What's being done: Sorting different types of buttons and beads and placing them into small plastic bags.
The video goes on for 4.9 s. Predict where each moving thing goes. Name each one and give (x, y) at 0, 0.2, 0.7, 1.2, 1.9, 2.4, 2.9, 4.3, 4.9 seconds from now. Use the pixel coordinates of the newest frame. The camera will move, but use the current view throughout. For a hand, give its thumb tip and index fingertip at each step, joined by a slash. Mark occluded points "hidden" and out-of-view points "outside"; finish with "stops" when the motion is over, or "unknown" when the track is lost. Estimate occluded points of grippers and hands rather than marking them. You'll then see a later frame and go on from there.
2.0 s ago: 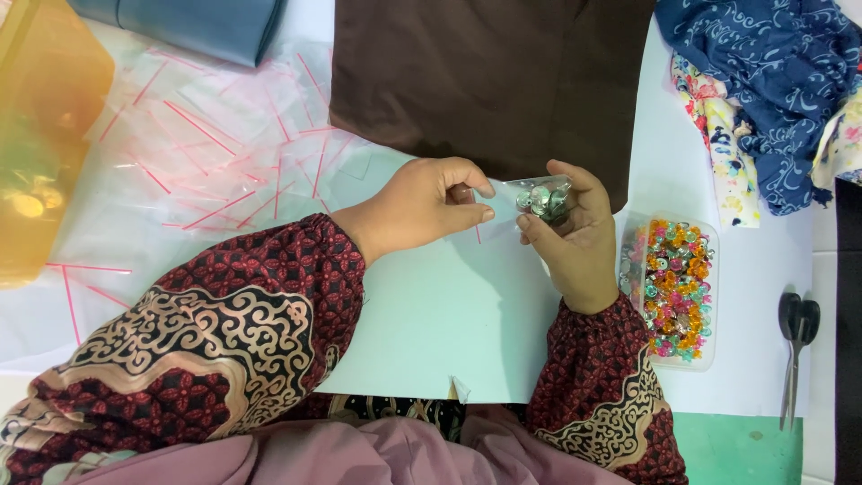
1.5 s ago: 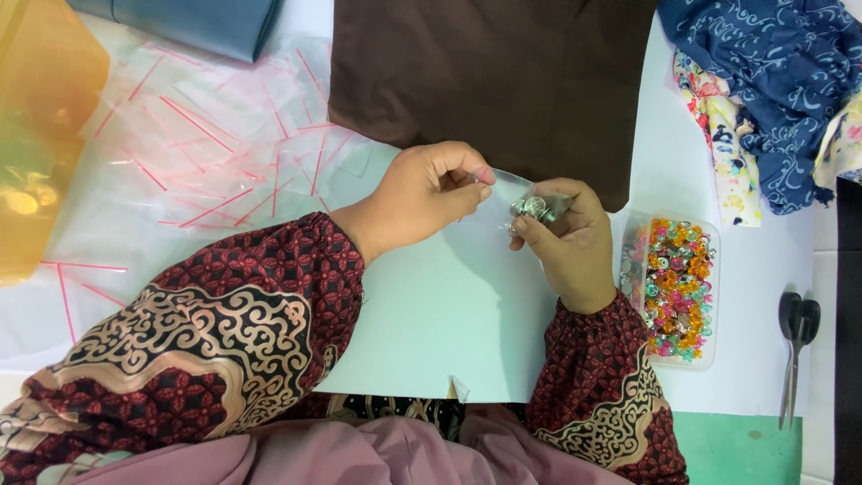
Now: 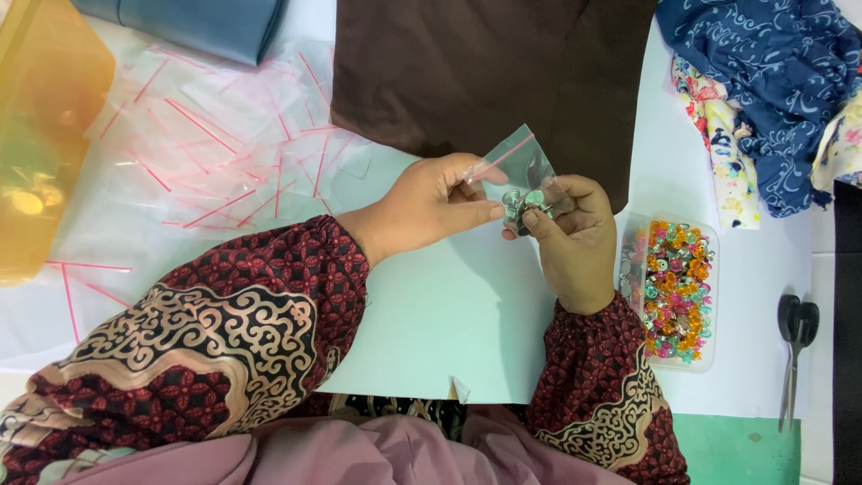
small zip bag of silver buttons: (519, 185) (514, 189) (507, 184) (507, 211) (507, 222) (501, 208) (519, 223) hidden hidden
left hand: (493, 204)/(501, 182) (488, 196)/(495, 198) (487, 182)/(486, 197) (494, 199)/(498, 209) (486, 194)/(502, 201) (488, 186)/(502, 189) (490, 220)/(493, 228) outside (425, 468)/(450, 414)
right hand: (521, 211)/(548, 184) (520, 211)/(540, 188) (529, 209)/(527, 200) (527, 206)/(525, 204) (531, 207)/(527, 201) (505, 227)/(528, 174) (494, 228)/(486, 226) (30, 272)/outside (452, 405)/(436, 393)

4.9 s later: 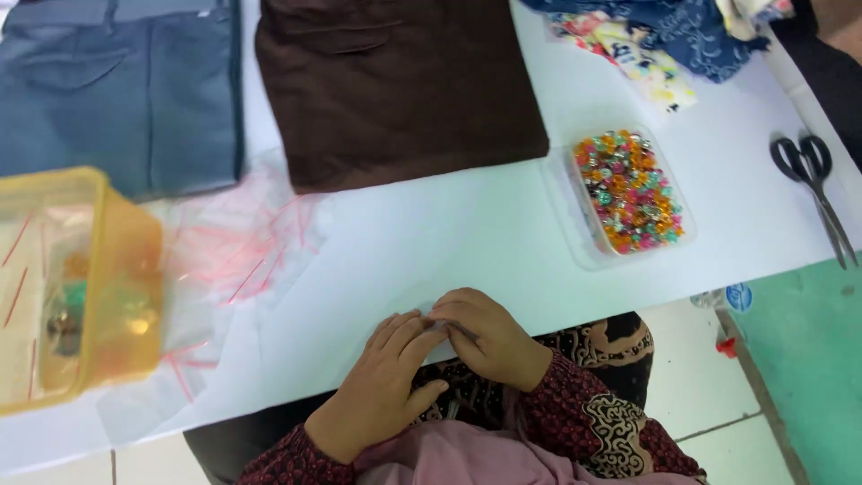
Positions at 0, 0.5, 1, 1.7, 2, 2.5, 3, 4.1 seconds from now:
orange button: hidden hidden hidden hidden hidden (438, 169) hidden (431, 189)
left hand: (446, 381)/(445, 331) (546, 301)/(554, 265) (594, 235)/(610, 211) (589, 235)/(608, 215) (588, 224)/(606, 210) (433, 174)/(426, 161) (429, 188)/(434, 174) (531, 209)/(534, 201)
right hand: (445, 325)/(426, 319) (571, 263)/(564, 248) (709, 212)/(698, 196) (655, 183)/(651, 170) (656, 181)/(653, 171) (441, 174)/(440, 182) (447, 185)/(445, 185) (645, 149)/(629, 139)

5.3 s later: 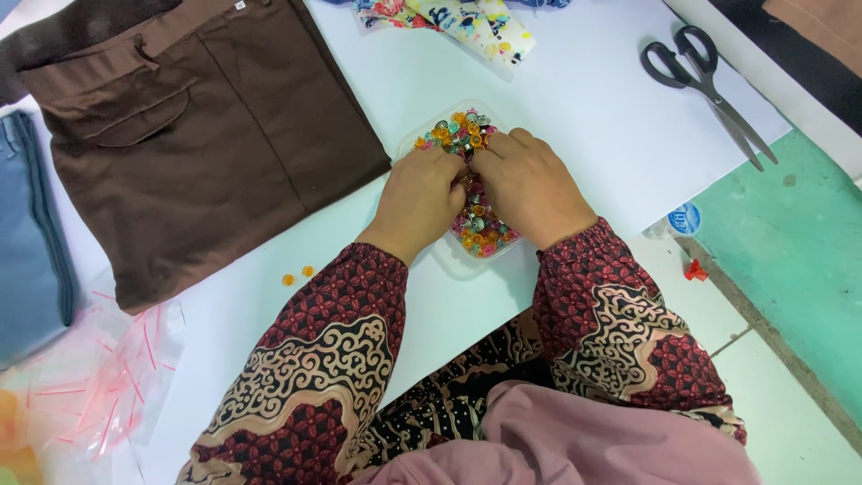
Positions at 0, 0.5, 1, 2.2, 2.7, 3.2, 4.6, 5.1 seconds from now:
orange button: hidden hidden (282, 276) hidden (299, 287) stops
left hand: (459, 185)/(461, 173) (421, 207)/(422, 199) (275, 286)/(277, 286) (331, 296)/(334, 284) (397, 215)/(424, 204) (372, 205)/(417, 177) (361, 205)/(402, 181) (356, 205)/(402, 179)
right hand: (491, 170)/(486, 171) (430, 198)/(416, 198) (312, 268)/(300, 267) (314, 259)/(312, 260) (457, 171)/(442, 162) (452, 169)/(442, 155) (430, 172)/(424, 164) (446, 206)/(430, 198)

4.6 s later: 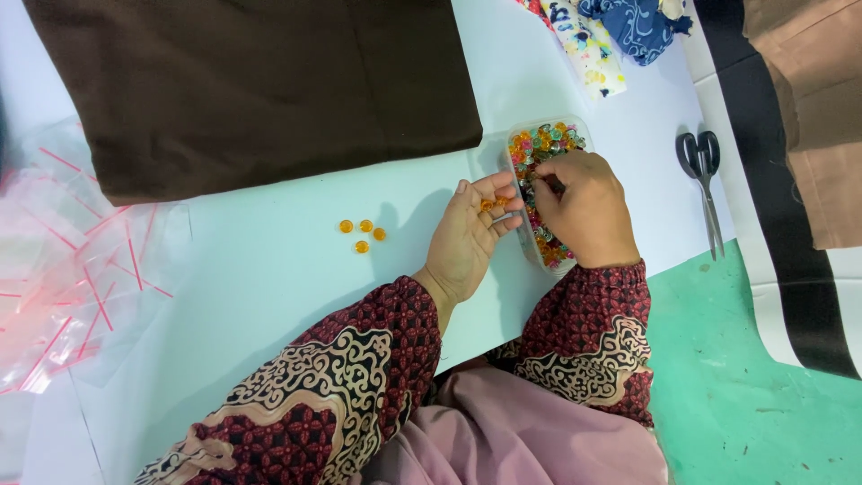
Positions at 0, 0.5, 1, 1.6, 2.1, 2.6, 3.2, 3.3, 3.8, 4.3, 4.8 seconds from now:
handful of orange buttons: (493, 205) (492, 211) (499, 215) (502, 219) (503, 220) (506, 218) (499, 219) (500, 219) (501, 213) hidden hidden
left hand: (463, 184)/(508, 175) (454, 180)/(506, 172) (464, 182)/(519, 178) (469, 185)/(524, 182) (470, 184)/(526, 182) (472, 183)/(527, 182) (466, 181)/(525, 180) (465, 180)/(526, 179) (483, 181)/(525, 173) (292, 208)/(321, 197) (309, 216)/(339, 212)
right hand: (540, 179)/(538, 169) (570, 226)/(562, 213) (538, 248)/(532, 234) (569, 234)/(560, 221) (563, 210)/(553, 195) (547, 203)/(541, 188) (555, 234)/(549, 217) (554, 232)/(551, 219) (527, 205)/(520, 190) (365, 142)/(353, 136) (377, 240)/(356, 212)

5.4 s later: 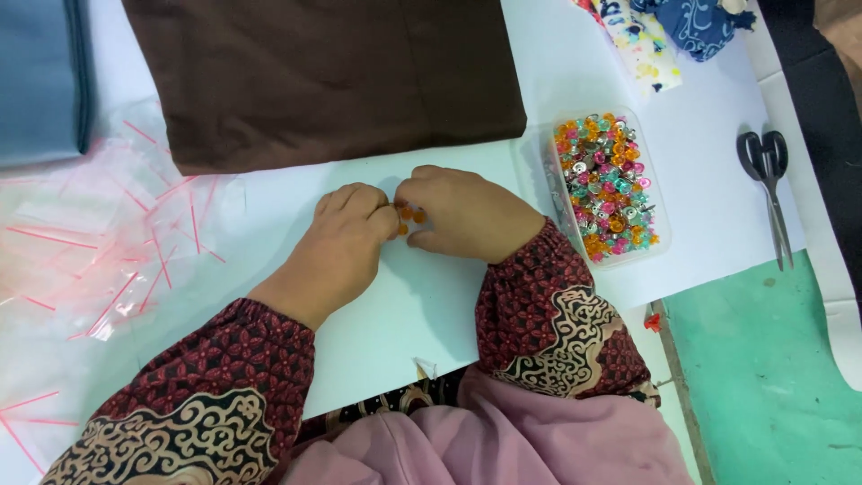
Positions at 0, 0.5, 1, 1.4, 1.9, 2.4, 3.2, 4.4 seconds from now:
left hand: (373, 231)/(386, 235) (389, 243)/(404, 238) (489, 251)/(495, 227) (556, 247)/(559, 202) (552, 257)/(568, 208) (325, 214)/(332, 180) (353, 252)/(357, 200) (372, 266)/(379, 223)
right hand: (412, 235)/(402, 220) (466, 168)/(459, 151) (601, 139)/(589, 132) (559, 145)/(559, 133) (564, 143)/(569, 140) (400, 191)/(407, 186) (416, 240)/(404, 171) (416, 237)/(389, 210)

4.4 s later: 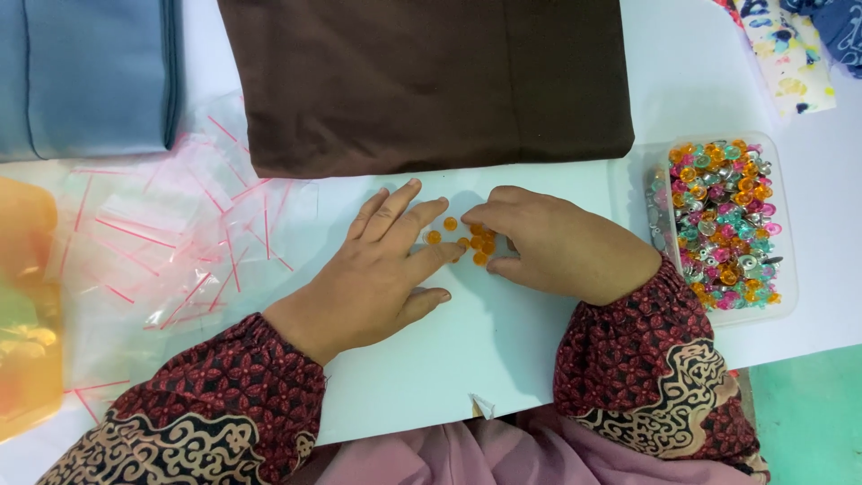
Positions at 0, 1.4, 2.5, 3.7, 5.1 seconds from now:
handful of orange buttons: (473, 240) (454, 247) (450, 259) (468, 256) (448, 281)
left hand: (444, 293)/(458, 250) (424, 272)/(435, 233) (427, 271)/(435, 252) (459, 271)/(450, 252) (449, 279)/(447, 245)
right hand: (494, 265)/(466, 231) (481, 231)/(455, 220) (464, 272)/(439, 256) (471, 267)/(453, 231) (436, 272)/(446, 229)

